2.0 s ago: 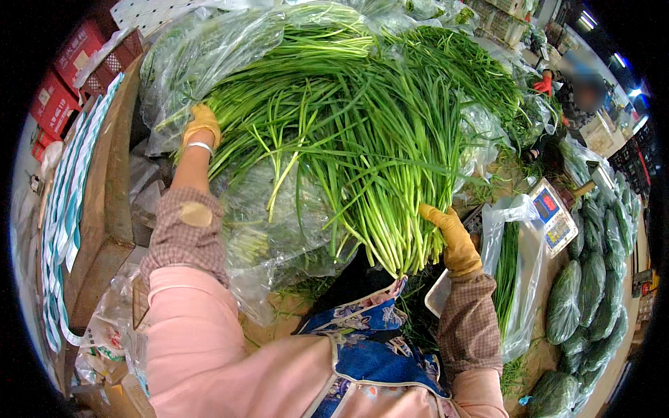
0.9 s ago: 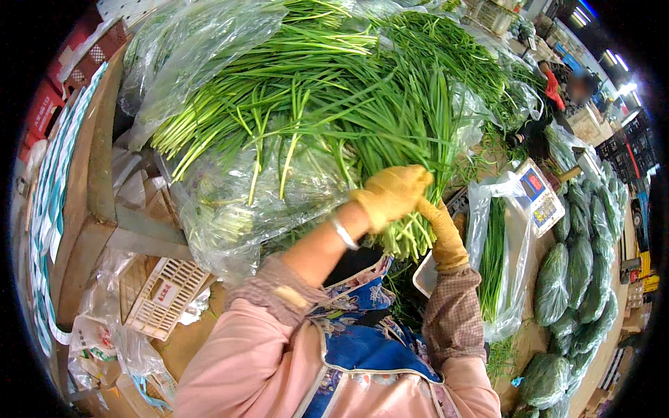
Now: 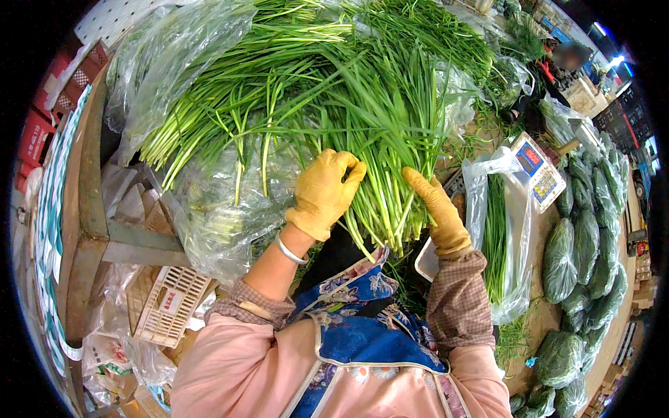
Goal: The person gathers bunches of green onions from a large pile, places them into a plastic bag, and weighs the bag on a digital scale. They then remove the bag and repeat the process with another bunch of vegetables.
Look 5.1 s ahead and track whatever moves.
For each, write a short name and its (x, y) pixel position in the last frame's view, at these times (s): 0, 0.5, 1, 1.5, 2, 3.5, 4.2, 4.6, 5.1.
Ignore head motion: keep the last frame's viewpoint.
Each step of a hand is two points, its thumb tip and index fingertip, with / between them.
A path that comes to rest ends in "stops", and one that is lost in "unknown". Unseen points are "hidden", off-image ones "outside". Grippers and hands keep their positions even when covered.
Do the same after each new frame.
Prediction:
large bunch of green onions: (389, 157) (384, 152) (372, 152) (368, 147) (379, 151) (398, 163) (387, 162) (378, 164) (380, 164)
single green onion leaf: hidden hidden (323, 210) (429, 222) hidden hidden hidden hidden hidden
single green onion leaf: hidden hidden hidden hidden hidden hidden (433, 178) (342, 231) hidden
left hand: (359, 166)/(348, 165) (367, 176)/(354, 184) (341, 258)/(347, 250) (372, 287)/(370, 282) (335, 223)/(340, 193) (402, 165)/(404, 153) (392, 221)/(397, 216) (261, 262)/(261, 251) (326, 230)/(325, 235)
right hand: (410, 174)/(405, 160) (397, 180)/(399, 161) (375, 192)/(404, 167) (367, 200)/(392, 164) (389, 207)/(409, 161) (390, 201)/(389, 178) (388, 184)/(392, 172) (385, 180)/(395, 175) (388, 199)/(397, 181)

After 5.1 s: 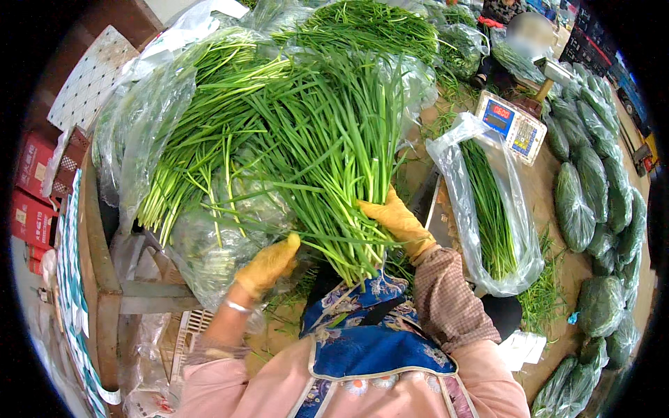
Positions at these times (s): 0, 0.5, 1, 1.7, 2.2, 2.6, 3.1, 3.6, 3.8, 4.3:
large bunch of green onions: (345, 172) (362, 163) (528, 131) (467, 205) (468, 207) (468, 207) (470, 218) (474, 220) (474, 219) (460, 220)
clear plastic bag: (487, 207) (487, 207) (487, 207) (487, 207) (487, 207) (487, 207) (517, 194) (525, 205) (525, 202) (549, 177)
left hand: (304, 247)/(310, 252) (350, 187)/(370, 185) (528, 218)/(544, 187) (469, 264)/(475, 262) (455, 279)/(466, 275) (483, 240)/(502, 227) (477, 240)/(495, 226) (481, 240)/(493, 225) (488, 238)/(496, 221) (488, 235)/(489, 229)
right hand: (360, 203)/(368, 183) (379, 207)/(370, 187) (533, 216)/(556, 151) (486, 254)/(495, 235) (486, 257)/(499, 233) (478, 265)/(497, 243) (540, 260)/(540, 256) (536, 287)/(536, 285) (528, 291)/(528, 296) (579, 247)/(572, 233)

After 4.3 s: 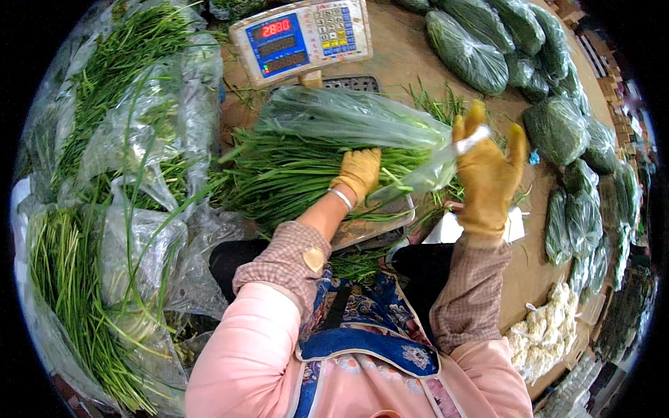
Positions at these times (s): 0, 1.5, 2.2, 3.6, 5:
large bunch of green onions: (329, 172) (358, 156) (314, 176) (282, 177) (374, 260)
clear plastic bag: (361, 127) (352, 120) (343, 163) (321, 169) (376, 265)
left hand: (372, 164)/(370, 154) (156, 75)/(159, 81) (193, 156)/(204, 100) (208, 174)/(226, 146) (409, 250)/(418, 218)
right hand: (510, 140)/(486, 123) (533, 46)/(532, 38) (323, 215)/(322, 206) (352, 197)/(340, 184) (251, 105)/(230, 92)

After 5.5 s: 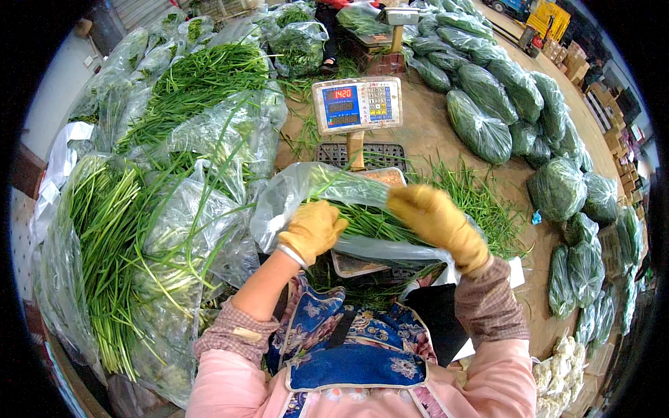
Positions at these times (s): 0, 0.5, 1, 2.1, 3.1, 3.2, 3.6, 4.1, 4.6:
large bunch of green onions: (371, 222) (381, 228) (334, 215) (343, 255) hidden hidden hidden hidden hidden
clear plastic bag: (366, 217) (359, 222) (342, 228) (346, 281) stops
few loose green onion stalks: hidden hidden (167, 269) (162, 265) (239, 164) (250, 157) (250, 176) (251, 198) (288, 144)
bunch of green onions with pale stems: (104, 287) (104, 287) (104, 287) (104, 287) (116, 311) (118, 300) (116, 304) (131, 332) (129, 338)
left hand: (346, 222)/(333, 223) (288, 227)/(282, 219) (294, 199)/(286, 189) (158, 336)/(162, 343) (106, 335)/(103, 343) (109, 331)/(108, 341) (134, 342)/(118, 345) (171, 367)/(149, 371) (135, 235)/(101, 222)
right hand: (392, 207)/(390, 196) (298, 205)/(301, 205) (388, 233)/(390, 225) (181, 282)/(196, 270) (284, 204)/(265, 219) (296, 203)/(274, 211) (286, 219)/(269, 224) (279, 237)/(270, 241) (333, 188)/(315, 185)

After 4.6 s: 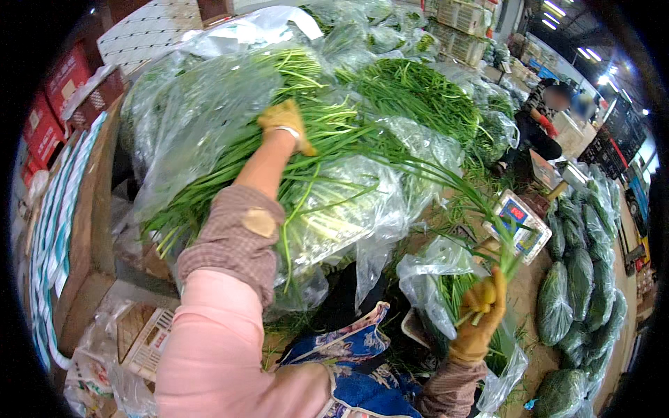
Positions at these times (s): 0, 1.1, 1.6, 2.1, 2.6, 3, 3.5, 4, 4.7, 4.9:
clear plastic bag: (460, 308) (460, 308) (463, 310) (475, 321) stops
few loose green onion stalks: (491, 225) (387, 269) (471, 316) hidden hidden hidden hidden hidden hidden hidden
small bunch of green onions: (308, 125) (323, 154) (323, 154) (323, 154) (317, 173) (293, 198) (289, 193) (296, 191) (292, 190) (326, 187)
yellowed green onion leaf: hidden hidden hidden hidden hidden hidden (387, 156) (335, 406) hidden hidden
left hand: (313, 150)/(292, 107) (408, 302)/(416, 251) (436, 227)/(436, 221) (368, 238)/(360, 210) (335, 213)/(338, 199) (289, 256)/(302, 250) (281, 256)/(303, 252) (312, 244)/(327, 254) (335, 258)/(334, 244) (372, 285)/(364, 259)
right hand: (503, 279)/(495, 267) (407, 325)/(420, 298) (494, 340)/(494, 338) (407, 210)/(424, 171) (348, 196)/(357, 196) (346, 229)/(367, 193) (352, 196)/(347, 207) (330, 357)/(323, 340) (304, 243)/(340, 213) (340, 248)/(349, 231)

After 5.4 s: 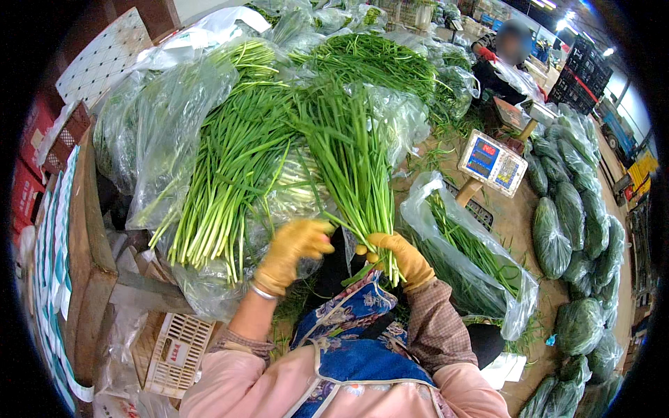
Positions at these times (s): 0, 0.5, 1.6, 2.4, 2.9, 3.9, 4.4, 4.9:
clear plastic bag: (468, 256) (468, 256) (471, 248) (468, 246) (470, 245) stops
small bunch of green onions: (358, 178) (383, 187) (466, 236) (466, 226) hidden hidden hidden hidden
bunch of green onions with pale stems: (222, 188) (222, 188) (222, 188) (222, 188) (222, 188) (231, 170) (262, 178) (290, 159)
left hand: (313, 227)/(322, 227) (400, 225)/(398, 209) (427, 152)/(431, 151) (417, 170)/(414, 156) (492, 268)/(508, 265) (215, 244)/(160, 224) (294, 246)/(277, 218) (284, 228)/(278, 205)
right hand: (375, 237)/(362, 240) (404, 257)/(402, 248) (496, 288)/(505, 277) (514, 287)/(519, 273) (521, 279)/(520, 276) (399, 290)/(391, 274) (272, 211)/(272, 219) (317, 203)/(310, 199)

